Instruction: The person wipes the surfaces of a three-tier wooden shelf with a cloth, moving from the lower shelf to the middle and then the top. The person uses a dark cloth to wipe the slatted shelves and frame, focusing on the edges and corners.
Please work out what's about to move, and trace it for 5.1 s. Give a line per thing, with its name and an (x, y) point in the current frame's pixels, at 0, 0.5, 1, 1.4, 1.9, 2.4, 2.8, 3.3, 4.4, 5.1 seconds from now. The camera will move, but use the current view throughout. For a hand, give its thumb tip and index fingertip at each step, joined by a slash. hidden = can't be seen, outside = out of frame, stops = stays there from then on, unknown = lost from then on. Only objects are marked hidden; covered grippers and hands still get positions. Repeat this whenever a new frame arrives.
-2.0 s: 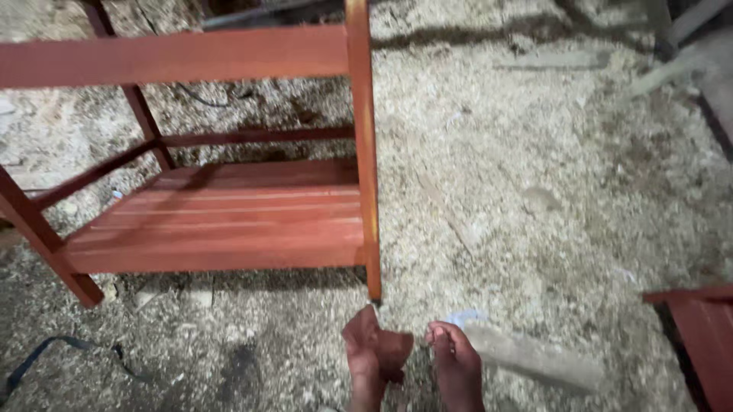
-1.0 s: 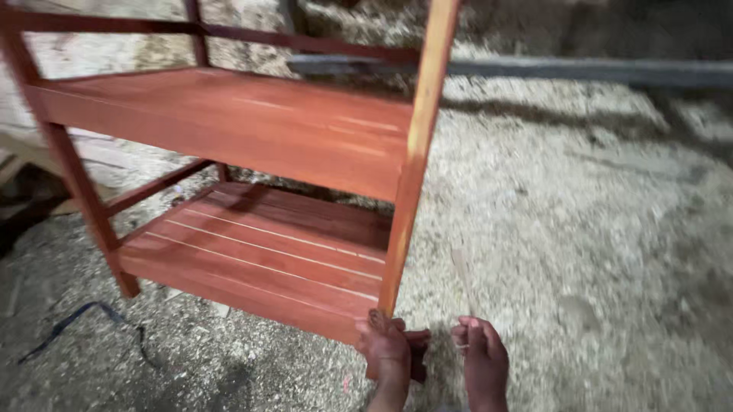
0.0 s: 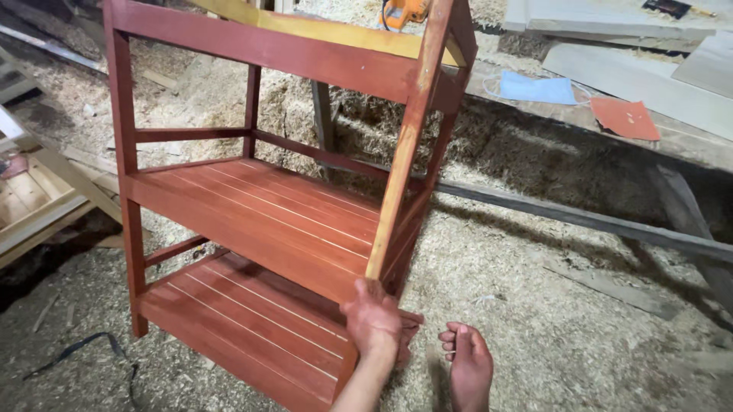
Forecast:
reddish-brown cloth: (396, 323) (409, 250) (424, 175) (378, 320) (424, 199) (456, 113) outside (478, 47) (437, 173) outside
left hand: (388, 294)/(371, 285) (405, 231)/(390, 217) (434, 183)/(416, 154) (404, 325)/(375, 293) (432, 204)/(409, 170) (463, 116)/(453, 97) outside (471, 86)/(464, 47) (430, 218)/(420, 150) (492, 52)/outside
right hand: (464, 330)/(450, 327) (466, 279)/(451, 278) (507, 235)/(487, 235) (507, 268)/(487, 269) (492, 229)/(473, 228) (507, 164)/(487, 165) (518, 148)/(497, 150) (522, 141)/(500, 144) (538, 178)/(517, 179) (554, 187)/(527, 186)

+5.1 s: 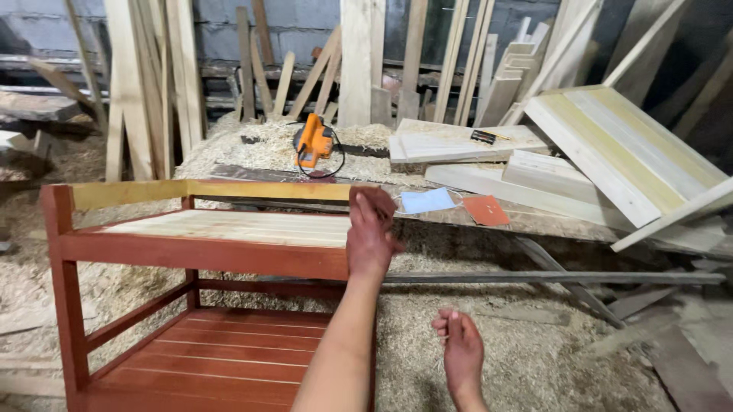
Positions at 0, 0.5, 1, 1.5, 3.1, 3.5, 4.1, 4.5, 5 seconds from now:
reddish-brown cloth: (377, 206) (365, 348) outside outside outside outside outside outside outside
left hand: (389, 237)/(355, 195) (387, 376)/(347, 340) outside outside outside outside outside outside outside
right hand: (456, 315)/(440, 314) (437, 370)/(423, 370) outside outside outside outside outside outside outside

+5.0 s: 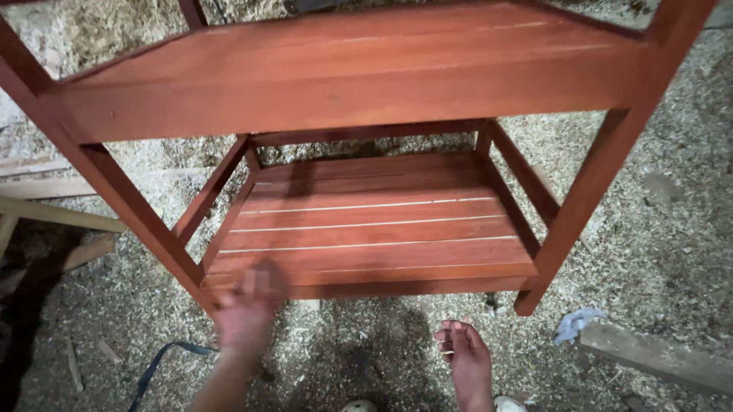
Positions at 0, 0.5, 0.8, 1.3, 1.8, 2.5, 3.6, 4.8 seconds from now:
reddish-brown cloth: (261, 284) (340, 281) (506, 276) (516, 288) (356, 296) (207, 322) (558, 347) (560, 183)
left hand: (267, 303)/(270, 283) (348, 297)/(341, 270) (519, 292)/(511, 268) (529, 316)/(544, 298) (342, 319)/(373, 303) (202, 330)/(158, 312) (573, 336)/(566, 326) (545, 153)/(532, 117)
right hand: (459, 327)/(445, 327) (491, 340)/(477, 336) (547, 350)/(530, 346) (554, 365)/(538, 361) (464, 358)/(448, 356) (433, 333)/(418, 332) (622, 329)/(597, 324) (629, 237)/(600, 236)

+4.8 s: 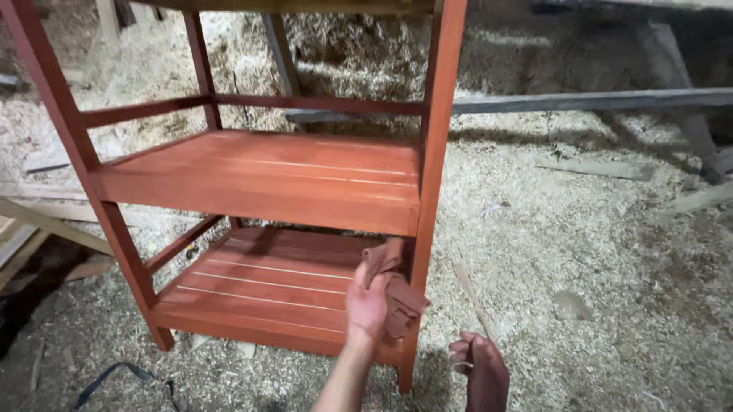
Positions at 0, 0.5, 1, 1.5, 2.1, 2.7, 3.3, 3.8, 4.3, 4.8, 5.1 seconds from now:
reddish-brown cloth: (395, 288) (425, 208) (193, 197) (139, 186) (393, 207) (369, 207) (136, 192) (373, 212) (443, 218) outside outside
left hand: (386, 266)/(384, 240) (426, 232)/(438, 203) (195, 218)/(188, 185) (162, 205)/(126, 173) (397, 230)/(384, 189) (372, 218)/(375, 209) (143, 199)/(138, 180) (374, 218)/(385, 215) (428, 187)/(432, 177) (420, 27)/outside (473, 0)/outside
right hand: (479, 343)/(464, 339) (456, 340)/(446, 335) (397, 308)/(386, 308) (394, 319)/(386, 319) (465, 359)/(453, 354) (440, 336)/(427, 330) (363, 283)/(352, 281) (437, 288)/(424, 285) (530, 259)/(510, 258) (524, 204)/(505, 205) (510, 185)/(490, 187)

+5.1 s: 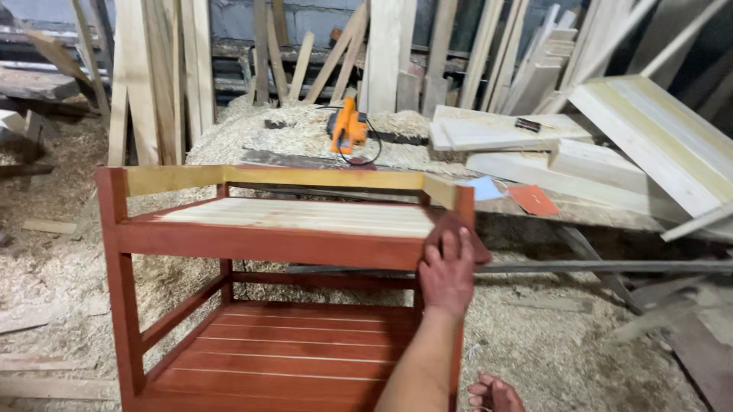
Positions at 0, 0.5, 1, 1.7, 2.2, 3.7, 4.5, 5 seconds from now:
reddish-brown cloth: (458, 238) (259, 238) (174, 235) (426, 244) (326, 239) (421, 260) (84, 298) (66, 347)
left hand: (461, 266)/(460, 228) (255, 263)/(258, 227) (202, 248)/(186, 217) (451, 258)/(449, 255) (333, 245)/(334, 250) (419, 289)/(444, 255) (96, 301)/(76, 275) (54, 334)/(51, 333)
right hand: (499, 374)/(482, 369) (447, 341)/(433, 339) (442, 339)/(432, 335) (500, 351)/(484, 345) (440, 333)/(424, 328) (474, 369)/(459, 364) (338, 333)/(326, 335) (306, 347)/(295, 351)

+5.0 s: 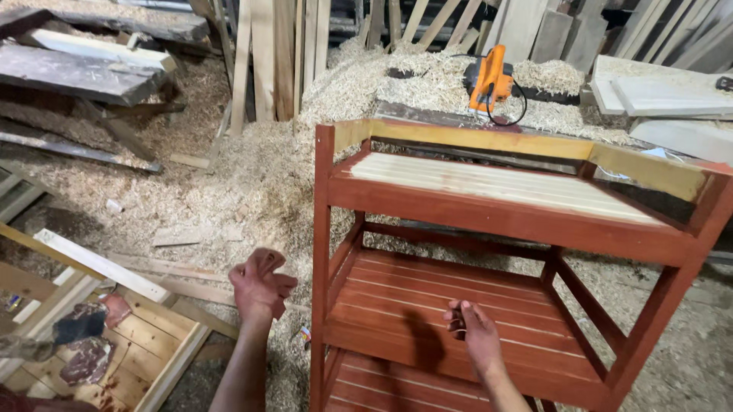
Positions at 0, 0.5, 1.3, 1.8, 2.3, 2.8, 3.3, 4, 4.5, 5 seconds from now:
reddish-brown cloth: (268, 275) (281, 366) outside outside outside (415, 397) (451, 339) (361, 341) (435, 352) (491, 366)
left hand: (261, 264)/(255, 261) (265, 349)/(268, 332) outside outside outside (412, 384)/(418, 382) (460, 345)/(465, 335) (369, 344)/(368, 336) (439, 356)/(435, 339) (507, 372)/(512, 360)
right hand: (469, 305)/(453, 305) (464, 350)/(449, 354) outside outside outside outside outside outside stops

